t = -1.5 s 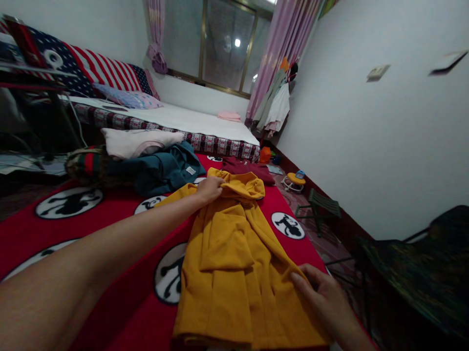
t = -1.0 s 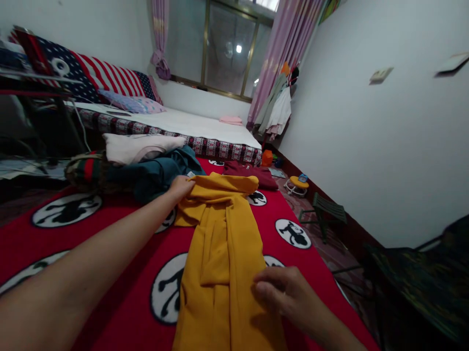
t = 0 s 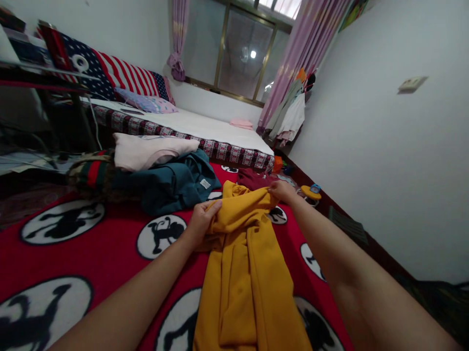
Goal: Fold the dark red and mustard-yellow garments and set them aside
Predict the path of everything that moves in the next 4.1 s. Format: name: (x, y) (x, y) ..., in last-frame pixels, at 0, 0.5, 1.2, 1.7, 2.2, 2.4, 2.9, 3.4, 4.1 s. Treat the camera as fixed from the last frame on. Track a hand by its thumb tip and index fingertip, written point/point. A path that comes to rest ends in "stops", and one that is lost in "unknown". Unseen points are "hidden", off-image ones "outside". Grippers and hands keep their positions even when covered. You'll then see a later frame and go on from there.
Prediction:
mustard-yellow garment: (243, 263) (240, 267) (240, 301) (238, 302) outside outside (258, 319) (263, 317) (255, 318)
left hand: (224, 203)/(228, 208) (208, 202)/(208, 207) (188, 198)/(196, 195) (199, 229)/(203, 224) (294, 280)/(269, 256) outside/(280, 313) (233, 236)/(233, 234) (244, 248)/(249, 232) (230, 233)/(234, 223)
right hand: (269, 191)/(269, 193) (250, 193)/(249, 190) (239, 226)/(244, 211) (243, 223)/(243, 213) (285, 216)/(266, 212) (294, 216)/(273, 216) (256, 232)/(261, 236) (272, 253)/(281, 253) (264, 233)/(262, 229)

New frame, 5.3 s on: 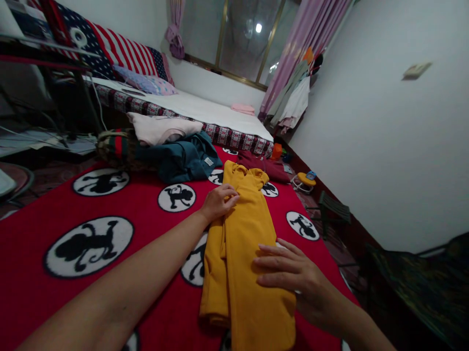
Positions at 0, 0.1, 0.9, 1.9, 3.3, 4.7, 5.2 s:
mustard-yellow garment: (244, 246) (245, 244) (247, 236) (248, 244) (244, 229) (248, 244) (250, 241)
left hand: (239, 197)/(239, 198) (237, 197)/(237, 191) (233, 193)/(229, 200) (260, 223)/(258, 206) (257, 224)/(257, 210) (224, 229)/(242, 225) (218, 253)/(231, 256)
right hand: (285, 287)/(256, 284) (283, 297)/(255, 293) (257, 196)/(254, 197) (257, 215)/(255, 215) unknown

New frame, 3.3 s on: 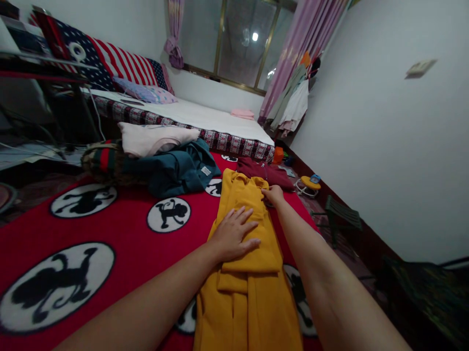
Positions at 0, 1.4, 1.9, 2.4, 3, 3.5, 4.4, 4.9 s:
mustard-yellow garment: (244, 255) (247, 268) (247, 265) (256, 208) (245, 242) (247, 231) (239, 232) (258, 186)
left hand: (260, 243)/(259, 225) (222, 250)/(243, 245) (215, 284)/(230, 287) (234, 193)/(233, 202) (226, 260)/(227, 239) (230, 200)/(233, 192) (231, 194)/(228, 185) (248, 159)/(236, 132)

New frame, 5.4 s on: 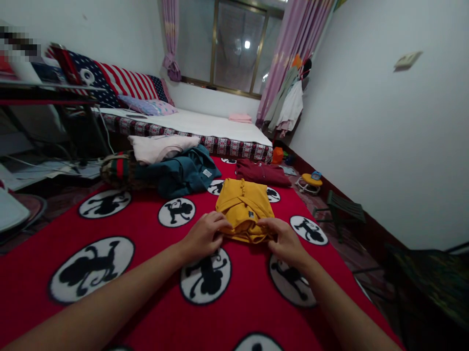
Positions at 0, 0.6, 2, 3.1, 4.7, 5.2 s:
mustard-yellow garment: (244, 208) (245, 210) (245, 211) (244, 210) (245, 213) (230, 213)
left hand: (220, 237)/(232, 232) (220, 208)/(224, 207) (226, 183)/(225, 183) (229, 184)/(231, 180) (230, 221)/(222, 201) (203, 200)/(211, 186)
right hand: (273, 244)/(257, 227) (250, 220)/(246, 219) stops

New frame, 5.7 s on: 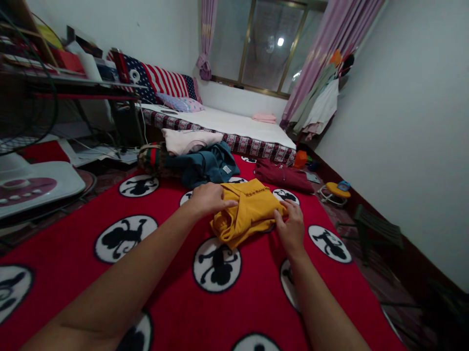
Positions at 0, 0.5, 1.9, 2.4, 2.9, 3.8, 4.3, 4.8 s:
mustard-yellow garment: (245, 210) (247, 210) (276, 166) (283, 171) stops
pale pink garment: (189, 140) (189, 140) (189, 140) (189, 140) (189, 140) (206, 131) (270, 217) hidden
left hand: (238, 204)/(222, 205) (232, 223)/(230, 202) (220, 190)/(222, 197) (220, 190)/(222, 197) (218, 190)/(223, 189) (209, 130)/(197, 122) (246, 223)/(245, 205) (222, 198)/(225, 193)
right hand: (276, 210)/(278, 202) (274, 193)/(274, 204) (283, 167)/(294, 159) (264, 191)/(270, 185) (252, 218)/(258, 207) (253, 216)/(257, 208) (301, 216)/(292, 209) unknown

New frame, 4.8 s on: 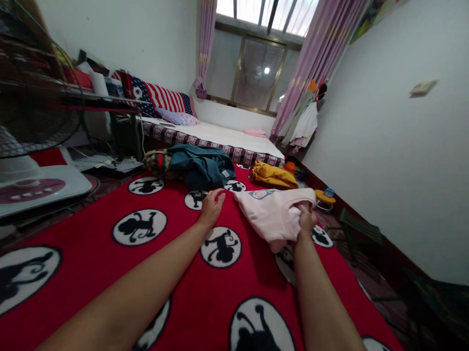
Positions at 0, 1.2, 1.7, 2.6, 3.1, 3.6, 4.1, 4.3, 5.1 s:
pale pink garment: hidden (248, 199) (257, 199) (241, 220) (247, 225) (249, 224) (252, 224) (253, 225) (248, 225)
dark teal garment: (202, 166) (202, 166) (202, 166) (202, 166) (202, 166) (212, 162) (217, 153) (210, 153) (213, 161)
left hand: (224, 193)/(226, 190) (210, 182)/(216, 190) (227, 212)/(228, 202) (225, 197)/(230, 189) (239, 224)/(231, 236) (205, 187)/(214, 163) (218, 145)/(218, 139) (226, 159)/(219, 146) (218, 196)/(225, 183)

